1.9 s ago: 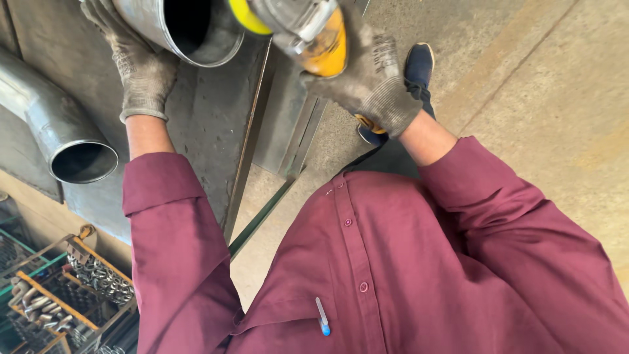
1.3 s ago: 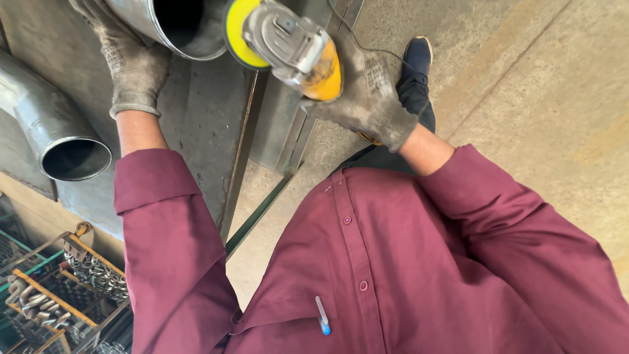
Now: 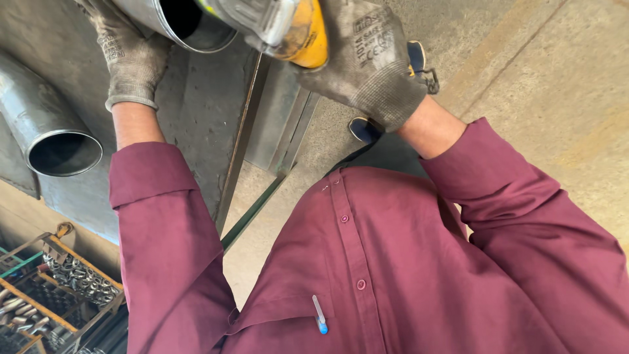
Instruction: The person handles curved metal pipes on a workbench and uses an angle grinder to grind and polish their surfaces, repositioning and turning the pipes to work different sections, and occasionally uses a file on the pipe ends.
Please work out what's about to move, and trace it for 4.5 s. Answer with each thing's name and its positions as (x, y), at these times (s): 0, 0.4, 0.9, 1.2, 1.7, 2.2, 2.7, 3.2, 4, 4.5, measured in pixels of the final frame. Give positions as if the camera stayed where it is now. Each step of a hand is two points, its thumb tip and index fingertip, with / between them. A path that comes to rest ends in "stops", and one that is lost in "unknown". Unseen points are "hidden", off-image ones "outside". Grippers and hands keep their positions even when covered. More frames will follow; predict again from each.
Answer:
yellow angle grinder: (300, 34) (321, 76) (322, 68) (297, 106) (296, 39) (326, 61) (320, 67) (311, 87) outside outside
left hand: (163, 35)/outside (166, 31)/outside (166, 28)/outside (158, 31)/outside (154, 33)/outside (165, 33)/outside (167, 30)/outside (279, 155)/(261, 131) (356, 31)/outside (214, 125)/(133, 97)
right hand: (298, 64)/(315, 6) (307, 119)/(313, 40) (339, 72)/(311, 37) (293, 142)/(302, 67) (278, 79)/(268, 29) (312, 95)/(335, 19) (321, 98)/(316, 33) (302, 107)/(305, 56) outside outside

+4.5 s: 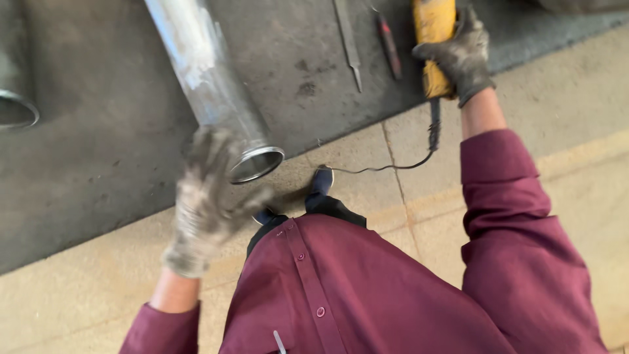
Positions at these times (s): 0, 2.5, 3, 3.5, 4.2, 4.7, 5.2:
long steel pipe with slight bend: (197, 64) (294, 159) (291, 157) (287, 154) (284, 147) (225, 95) (215, 89)
red-handled deburring tool: (388, 44) (311, 161) (302, 177) (281, 182) (279, 177) (288, 170) (314, 156)
left hand: (273, 195)/(249, 151) (287, 148)/(288, 141) unknown
right hand: (416, 49)/(445, 8) (308, 175)/(319, 166) (292, 174)/(306, 174) (275, 185)/(281, 188) (282, 163)/(272, 182) (279, 175)/(292, 176) (315, 163)/(322, 154)

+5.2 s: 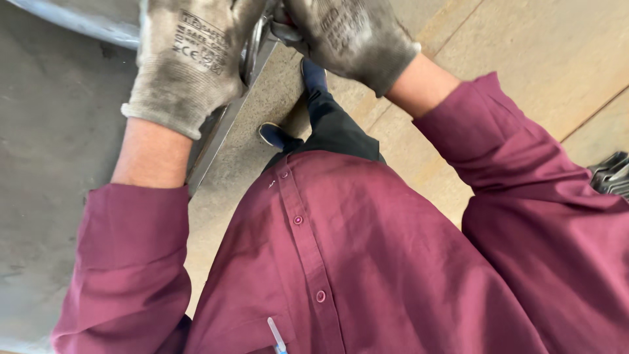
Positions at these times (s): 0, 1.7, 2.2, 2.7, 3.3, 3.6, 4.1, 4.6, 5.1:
long steel pipe with slight bend: (98, 18) (255, 47) (251, 43) (193, 26) outside outside outside outside outside
red-handled deburring tool: (285, 20) hidden hidden (285, 80) (284, 41) (255, 59) outside outside outside
left hand: (234, 54)/outside (221, 43)/(225, 32) (226, 43)/(225, 36) unknown
right hand: (294, 33)/(294, 14) (295, 36)/(289, 25) (307, 27)/(288, 10) (283, 80)/(265, 40) outside (247, 60)/(243, 42) outside outside (180, 8)/outside

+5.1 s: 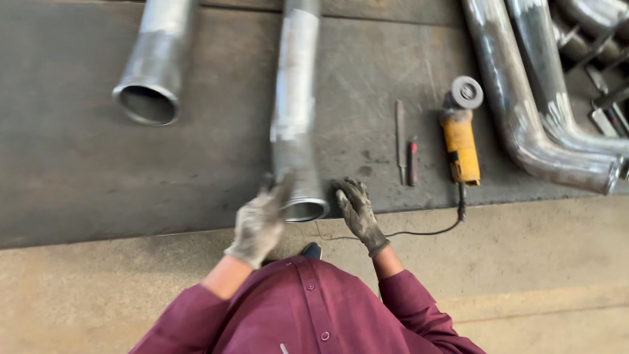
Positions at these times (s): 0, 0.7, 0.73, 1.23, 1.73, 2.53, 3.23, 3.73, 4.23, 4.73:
long steel pipe with slight bend: (296, 84) (213, 96) (210, 99) (160, 148) (82, 114) hidden hidden hidden hidden hidden
steel pipe with sharp elbow: (511, 98) (511, 98) (511, 98) (511, 98) (511, 98) (511, 98) (523, 156) (539, 148) (395, 80) (377, 95)
left hand: (287, 208)/(287, 169) (145, 220)/(143, 188) (135, 228)/(134, 193) (54, 349)/(52, 321) (78, 274)/(45, 257) (73, 171)/(39, 159) (345, 183)/(344, 167) (389, 178)/(396, 163) (401, 162)/(420, 109) (365, 171)/(407, 135)
right hand: (339, 196)/(338, 184) (280, 160)/(288, 145) (271, 157)/(282, 141) (154, 206)/(192, 152) (102, 136)/(125, 95) (341, 225)/(348, 213) (565, 193)/(577, 190) (609, 174)/(599, 165) (392, 162)/(409, 145) (370, 178)/(425, 150)

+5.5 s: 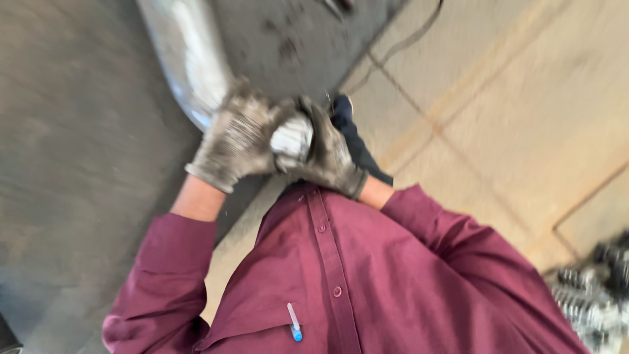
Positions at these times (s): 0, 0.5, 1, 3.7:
red-handled deburring tool: (344, 5) hidden hidden (316, 191)
steel pipe with sharp elbow: (197, 64) (236, 111) (308, 148) hidden
left hand: (291, 162)/(288, 98) (302, 158)/(302, 107) (274, 150)/(281, 121) unknown

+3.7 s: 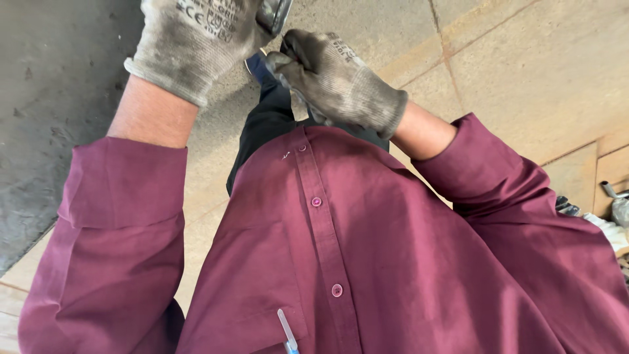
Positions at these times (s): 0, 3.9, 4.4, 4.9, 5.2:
red-handled deburring tool: (280, 61) (330, 89) (345, 72) (335, 95) (331, 104)
steel pipe with sharp elbow: hidden (274, 3) outside outside outside
right hand: (272, 59)/(289, 72) (295, 76)/(286, 29) (286, 63)/(291, 27) outside (308, 105)/(297, 77)

